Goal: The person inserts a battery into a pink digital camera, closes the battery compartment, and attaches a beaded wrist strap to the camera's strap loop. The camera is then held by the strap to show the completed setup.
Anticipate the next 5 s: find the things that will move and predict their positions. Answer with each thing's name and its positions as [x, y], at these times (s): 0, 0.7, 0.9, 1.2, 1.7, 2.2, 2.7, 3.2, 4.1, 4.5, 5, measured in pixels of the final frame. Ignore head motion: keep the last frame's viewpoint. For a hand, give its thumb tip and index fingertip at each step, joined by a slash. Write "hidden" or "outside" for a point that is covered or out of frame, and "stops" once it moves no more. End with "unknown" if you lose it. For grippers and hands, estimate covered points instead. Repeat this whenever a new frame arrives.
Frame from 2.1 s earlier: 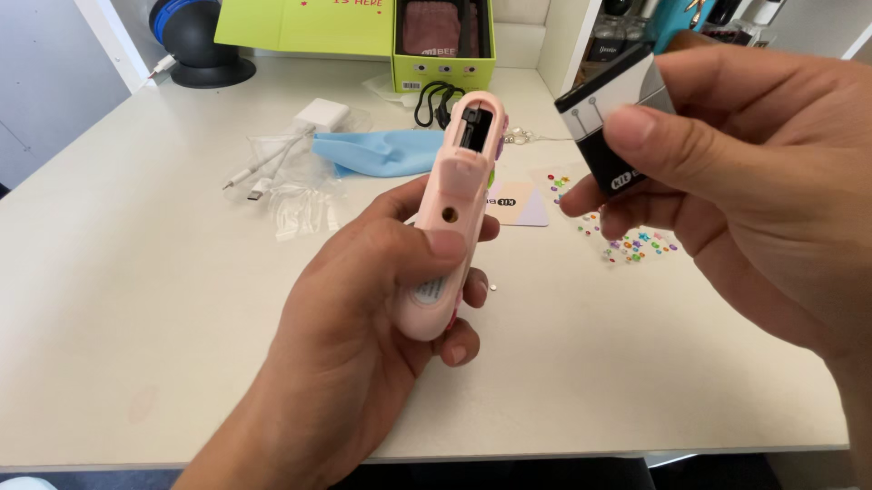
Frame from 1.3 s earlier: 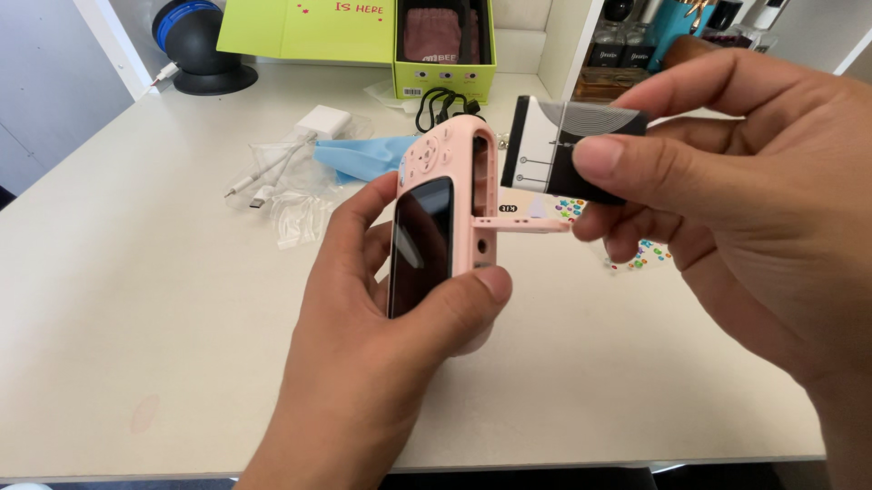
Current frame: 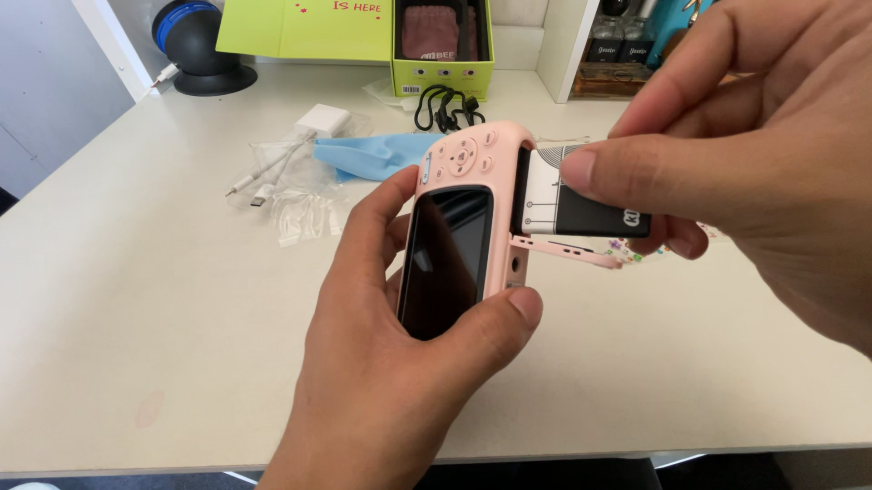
pink digital camera: [466, 229] [463, 230] [458, 228] [450, 243] [473, 276] [468, 261] [465, 236] [472, 239] [490, 236] [489, 235] [482, 236]
flat black and white battery: [583, 192] [581, 192] [574, 184] [625, 94] [712, 123] [743, 174] [810, 127] [760, 142] [646, 221] [634, 215] [758, 123]
left hand: [519, 298]/[421, 182] [518, 307]/[414, 175] [486, 299]/[426, 184] [431, 278]/[461, 205] [436, 294]/[514, 275] [417, 265]/[510, 263] [424, 212]/[528, 222] [424, 220]/[525, 233] [474, 255]/[485, 249] [491, 276]/[487, 251] [437, 215]/[481, 265]
right hand: [588, 145]/[639, 128] [584, 146]/[628, 122] [597, 134]/[635, 113] [667, 61]/[652, 40] [730, 132]/[767, 107] [732, 120]/[757, 103] [810, 178]/[767, 170] [783, 189]/[775, 188] [649, 245]/[636, 196] [653, 228]/[648, 183] [726, 153]/[748, 80]

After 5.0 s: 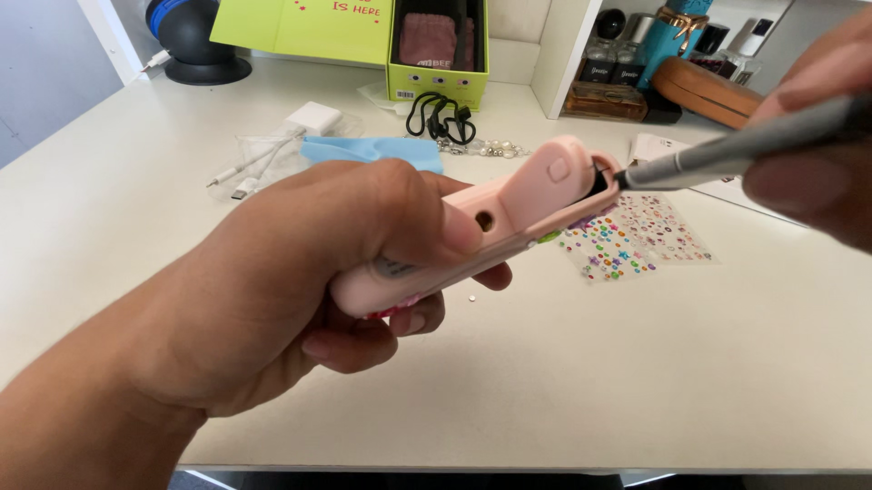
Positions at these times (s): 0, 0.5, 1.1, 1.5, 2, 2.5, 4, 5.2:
pink digital camera: [480, 238] [495, 244] [509, 240] [485, 235] [467, 228] [482, 239] [495, 255] [498, 260]
flat black and white battery: [743, 147] [705, 186] [685, 194] [571, 181] [578, 196] [572, 214] [552, 231] [555, 229]
left hand: [438, 215]/[477, 268] [479, 245]/[474, 289] [482, 237]/[480, 288] [509, 265]/[489, 227] [534, 291]/[420, 154] [544, 311]/[444, 163] [522, 322]/[481, 209] [525, 326]/[466, 200]
right hand: [713, 173]/[734, 106] [682, 210]/[687, 147] [659, 218]/[689, 141] [610, 191]/[588, 160] [625, 201]/[630, 133] [607, 223]/[601, 184] [584, 221]/[584, 238] [589, 212]/[613, 242]

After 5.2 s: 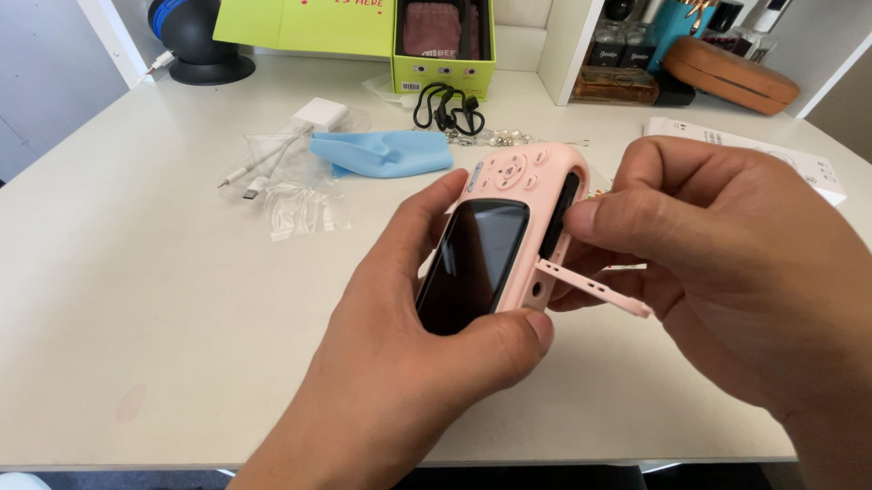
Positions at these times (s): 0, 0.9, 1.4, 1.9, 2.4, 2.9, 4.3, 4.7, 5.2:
pink digital camera: [501, 250] [494, 250] [488, 254] [494, 258] [491, 246] [489, 246] [500, 151] [500, 149] [480, 145]
flat black and white battery: [560, 215] [532, 198] [524, 198] hidden hidden hidden hidden hidden hidden
left hand: [531, 321]/[466, 187] [498, 290]/[482, 210] [473, 287]/[483, 214] [485, 305]/[487, 210] [516, 318]/[475, 184] [514, 320]/[475, 186] [465, 211]/[478, 14] [458, 215]/[491, 38] [487, 204]/[458, 91]
right hand: [596, 197]/[621, 227] [637, 218]/[633, 219] [536, 289]/[621, 231] [585, 166]/[555, 136] [583, 159]/[529, 137] [579, 163]/[528, 139] [536, 222]/[548, 98] [536, 219]/[545, 81] [587, 124]/[582, 95]

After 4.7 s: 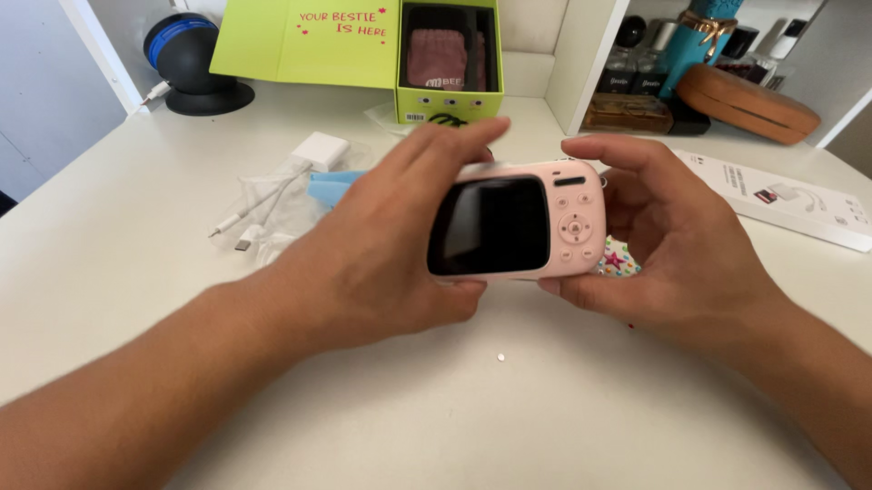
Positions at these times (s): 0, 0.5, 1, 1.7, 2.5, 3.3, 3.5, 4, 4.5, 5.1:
pink digital camera: [515, 222] [494, 213] [471, 189] [482, 224] [500, 229] [485, 212] [492, 220] [500, 240] [501, 244] [498, 236]
clear beaded wrist strap: [510, 228] [510, 228] [510, 228] hidden hidden [633, 177] [585, 258] [576, 283] [582, 293] [580, 289]
left hand: [470, 289]/[507, 120] [501, 280]/[470, 152] [482, 216]/[480, 145] [437, 296]/[487, 161] [479, 315]/[496, 146] [471, 304]/[480, 128] [478, 311]/[495, 133] [480, 330]/[508, 153] [477, 335]/[513, 158] [474, 329]/[510, 153]
right hand: [552, 291]/[562, 151] [604, 183]/[598, 152] [600, 186]/[607, 177] [527, 286]/[500, 162] [599, 193]/[604, 188] outside [619, 82]/[582, 78] [579, 137]/[563, 131] [579, 152]/[558, 148] [576, 160]/[548, 149]

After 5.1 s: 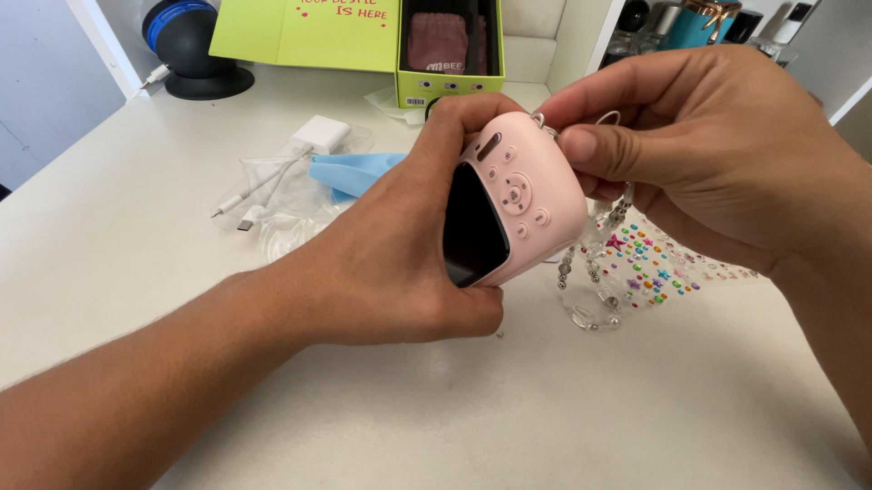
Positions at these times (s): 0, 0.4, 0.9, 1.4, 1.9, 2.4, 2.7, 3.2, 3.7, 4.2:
pink digital camera: [508, 204] [503, 175] [504, 185] [500, 192] [501, 184] [461, 161] [451, 211] [437, 257] [427, 234] [427, 231]
clear beaded wrist strap: [595, 256] [598, 249] [587, 256] [589, 270] [577, 286] [584, 281] [585, 274] [577, 279] [591, 287] [602, 271]
left hand: [482, 302]/[521, 116] [505, 277]/[501, 85] [515, 276]/[504, 102] [499, 270]/[506, 109] [514, 239]/[503, 111] [474, 195]/[474, 115] [494, 138]/[497, 141] [480, 162]/[492, 199] [450, 143]/[466, 181] [447, 137]/[467, 180]
right hand: [587, 128]/[557, 119] [569, 134]/[574, 82] [550, 159]/[548, 134] [542, 179]/[548, 192] [523, 185]/[526, 167] [561, 140]/[545, 110] [568, 123]/[562, 126] [513, 166]/[515, 161] [530, 207]/[515, 173] [530, 157]/[525, 162]

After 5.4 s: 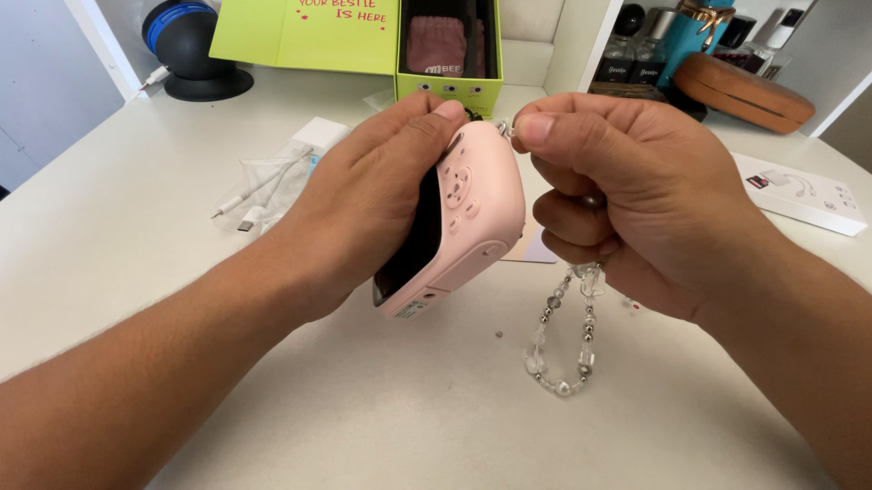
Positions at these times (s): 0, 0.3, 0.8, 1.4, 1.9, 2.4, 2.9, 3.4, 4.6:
pink digital camera: [450, 220] [445, 213] [443, 215] [442, 210] [442, 213] [442, 214] [447, 223] [444, 232] [418, 221]
clear beaded wrist strap: [567, 327] [571, 322] [524, 267] [558, 272] [560, 271] [561, 273] [561, 264] [556, 265] [471, 263]
left hand: [448, 113]/[467, 152] [436, 103]/[464, 137] [437, 102]/[460, 142] [443, 93]/[442, 130] [456, 98]/[439, 116] [455, 97]/[438, 113] [460, 111]/[446, 134] [469, 120]/[447, 152] [431, 94]/[473, 172]
right hand: [542, 120]/[532, 143] [550, 115]/[532, 137] [548, 106]/[525, 121] [531, 134]/[521, 154] [531, 141]/[521, 156] [535, 138]/[512, 152] [521, 164]/[503, 134] [537, 126]/[514, 146] [506, 176]/[490, 165]

